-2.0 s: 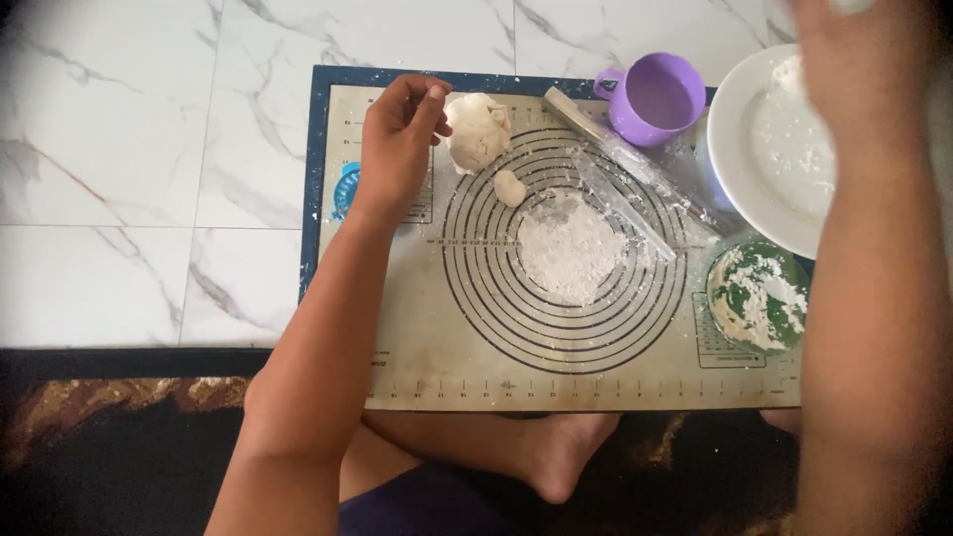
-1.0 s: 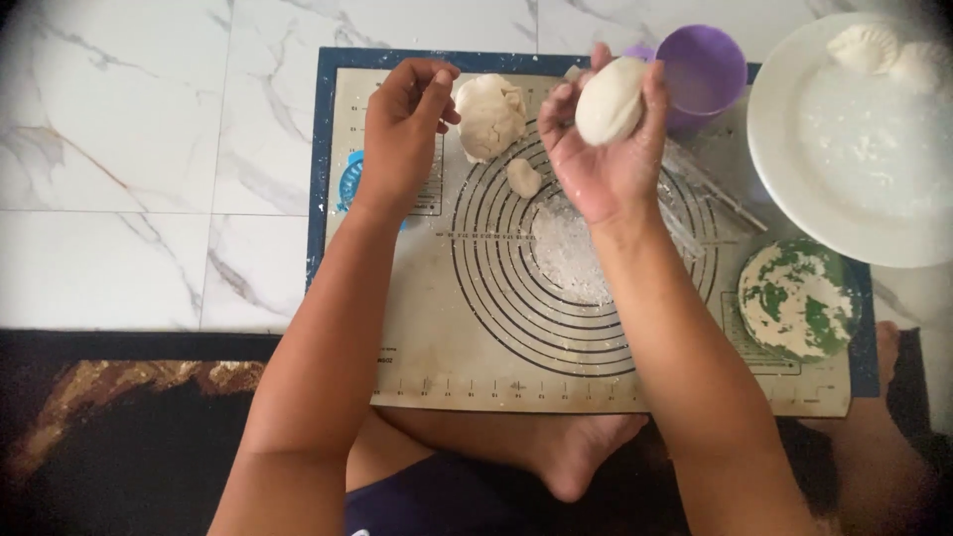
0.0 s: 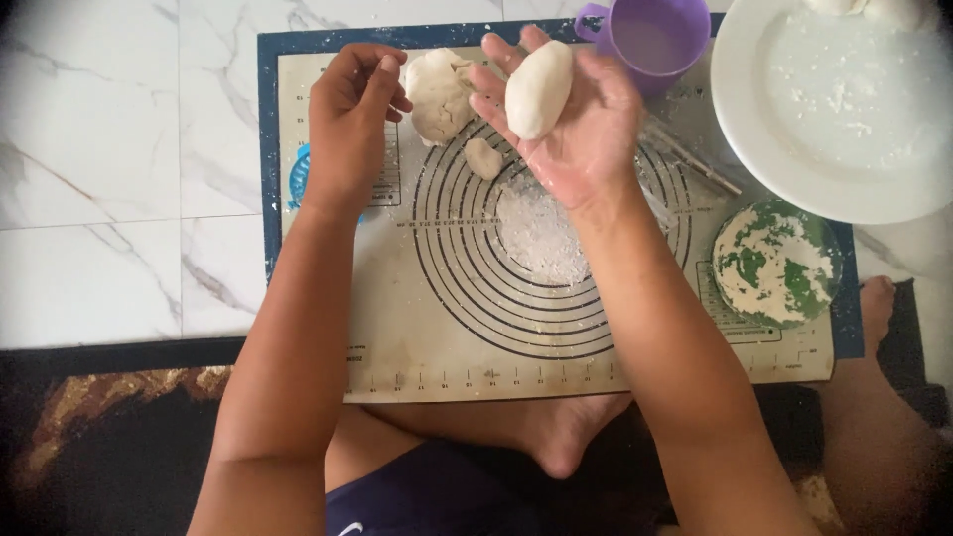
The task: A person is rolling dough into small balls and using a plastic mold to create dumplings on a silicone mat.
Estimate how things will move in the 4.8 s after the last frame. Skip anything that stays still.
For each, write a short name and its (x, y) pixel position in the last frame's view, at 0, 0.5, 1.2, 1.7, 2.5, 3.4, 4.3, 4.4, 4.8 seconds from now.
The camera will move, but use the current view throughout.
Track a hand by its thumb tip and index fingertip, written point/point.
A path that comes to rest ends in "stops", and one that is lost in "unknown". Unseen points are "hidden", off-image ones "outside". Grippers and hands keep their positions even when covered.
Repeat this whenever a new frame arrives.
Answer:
smooth white dough ball: (539, 89) (558, 108) (531, 82) (567, 108) (574, 124) (561, 88) (528, 73) (531, 79) (576, 106)
right hand: (584, 53)/(531, 32) (578, 48)/(555, 56) (588, 55)/(530, 20) (619, 41)/(569, 64) (606, 49)/(582, 96) (572, 57)/(571, 32) (567, 42)/(529, 17) (568, 45)/(525, 22) (607, 65)/(524, 36)

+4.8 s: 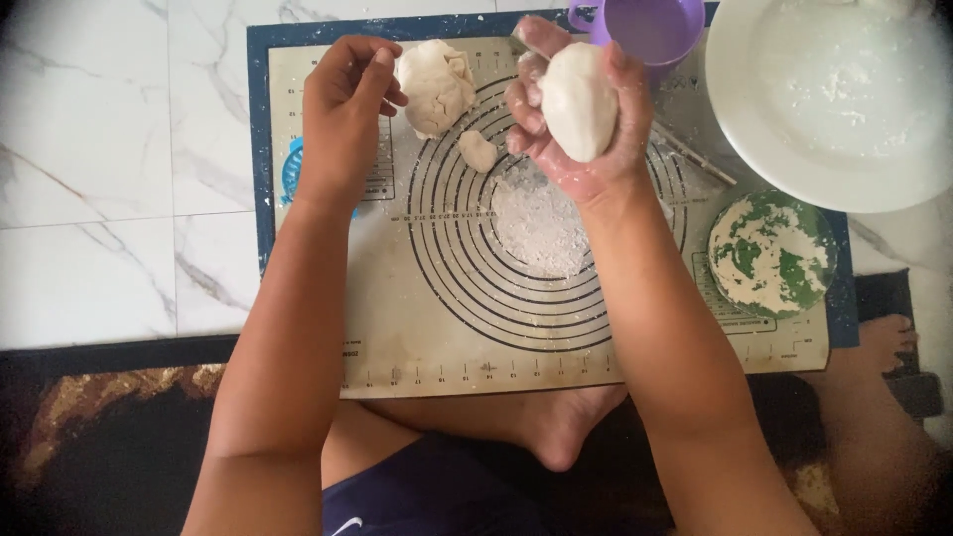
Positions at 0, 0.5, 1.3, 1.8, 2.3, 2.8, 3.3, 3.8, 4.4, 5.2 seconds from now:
smooth white dough ball: (579, 100) (605, 98) (588, 99) (580, 95) (584, 108) (579, 97) (583, 98) (569, 119) stops
right hand: (611, 57)/(526, 28) (685, 23)/(563, 15) (627, 43)/(570, 67) (611, 46)/(578, 21) (605, 54)/(580, 69) (618, 41)/(567, 24) (618, 45)/(575, 11) (571, 68)/(575, 36) (580, 82)/(583, 57) (576, 62)/(571, 49)

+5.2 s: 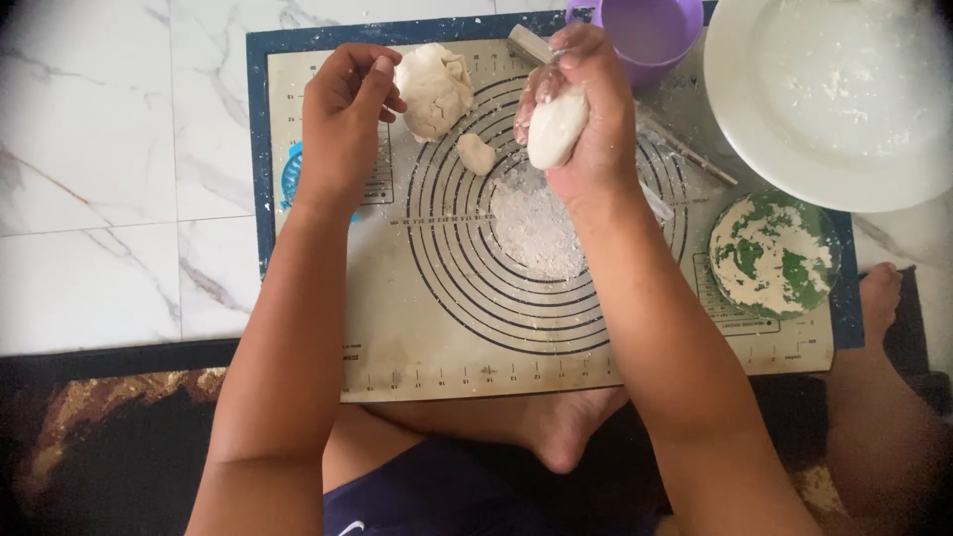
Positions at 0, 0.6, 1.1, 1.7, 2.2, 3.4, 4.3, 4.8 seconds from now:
smooth white dough ball: (557, 125) (550, 133) (554, 126) (549, 128) (548, 126) (548, 141) (530, 159) (542, 127)
right hand: (568, 62)/(562, 50) (558, 93)/(552, 60) (560, 72)/(559, 42) (550, 76)/(553, 46) (554, 68)/(555, 34) (563, 61)/(557, 107) (514, 145)/(530, 134) (545, 102)/(556, 80)

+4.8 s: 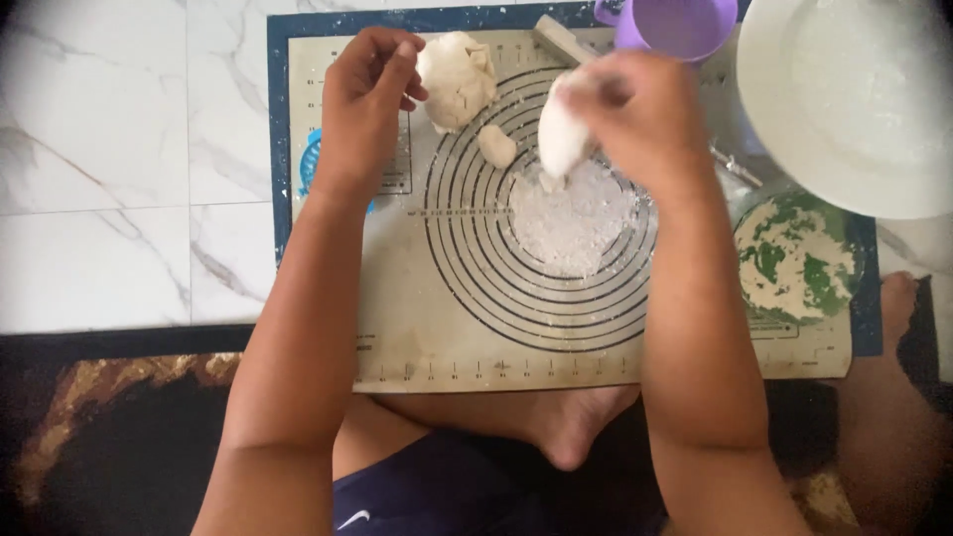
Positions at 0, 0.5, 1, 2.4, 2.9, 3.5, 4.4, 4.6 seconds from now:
smooth white dough ball: (564, 125) (571, 157) (562, 201) (578, 151) (568, 166) (572, 159) (576, 164) (576, 173)
left hand: (408, 55)/(422, 50) (408, 58)/(422, 55) (408, 57)/(422, 53) (438, 82)/(449, 78) (442, 84)/(450, 78) (438, 81)/(449, 77) (431, 75)/(443, 69) (430, 76)/(442, 71)
right hand: (569, 100)/(581, 78) (564, 199)/(555, 150) (551, 254)/(559, 150) (548, 181)/(558, 146) (538, 184)/(547, 162) (552, 164)/(551, 160) (557, 168)/(556, 159) (557, 179)/(553, 163)

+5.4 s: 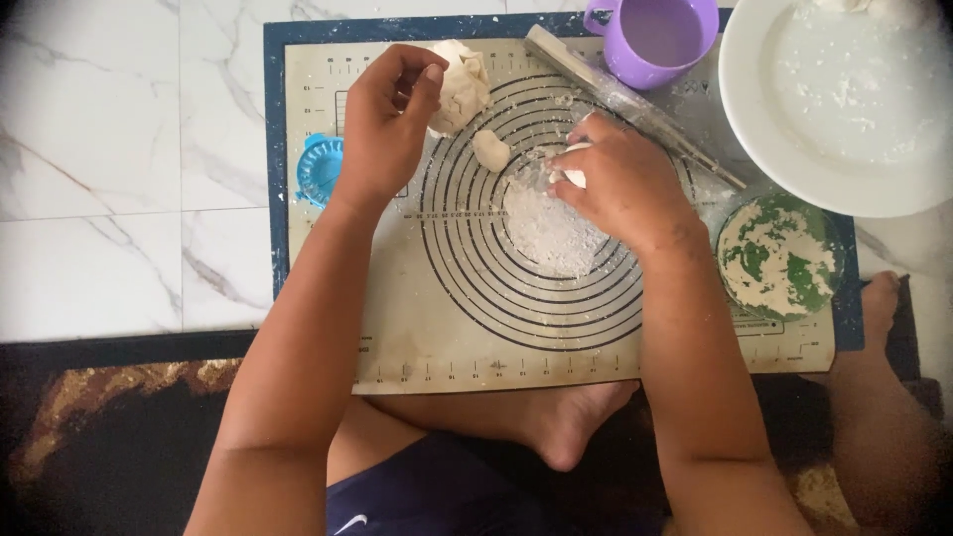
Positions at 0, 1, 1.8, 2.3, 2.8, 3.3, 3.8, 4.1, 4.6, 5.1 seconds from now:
smooth white dough ball: (575, 168) (579, 166) (574, 143) (598, 132) (613, 114) (611, 118) (614, 119) (607, 124) (580, 143) (567, 130)
right hand: (561, 186)/(556, 169) (567, 181)/(565, 173) (585, 110)/(573, 114) (600, 119)/(625, 74) (656, 76)/(614, 51) (613, 115)/(630, 44) (644, 85)/(618, 49) (614, 106)/(626, 59) (587, 136)/(585, 85) (602, 119)/(589, 52)

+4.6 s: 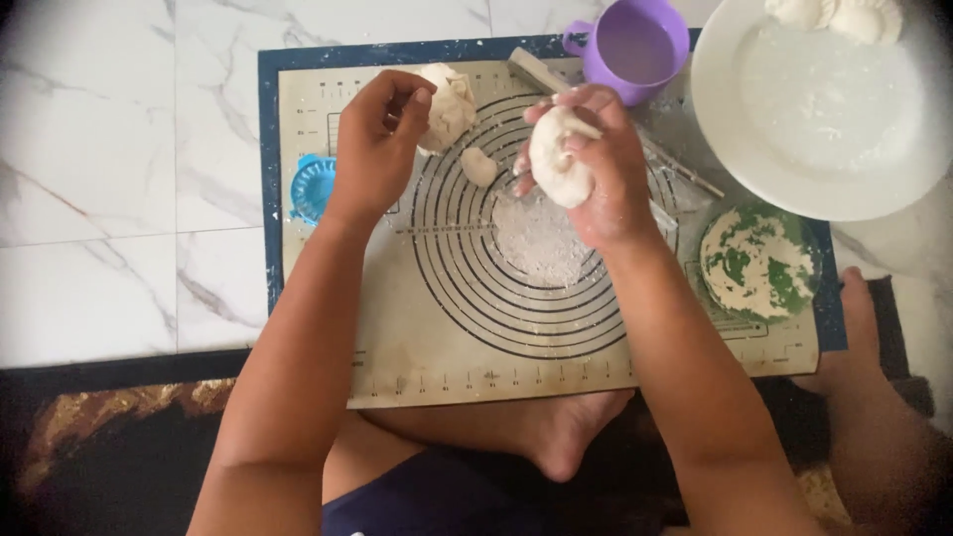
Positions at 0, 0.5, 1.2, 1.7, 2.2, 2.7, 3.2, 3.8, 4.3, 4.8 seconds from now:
smooth white dough ball: (561, 155) (549, 143) (630, 151) (599, 107) (600, 150) (602, 152) (611, 145) (531, 180) (524, 183) (563, 156)
right hand: (568, 148)/(564, 101) (581, 132)/(566, 70) (642, 103)/(629, 81) (637, 86)/(604, 71) (642, 94)/(595, 95) (644, 94)/(608, 98) (636, 89)/(623, 95) (535, 194)/(514, 151) (533, 201)/(521, 171) (550, 177)/(558, 127)

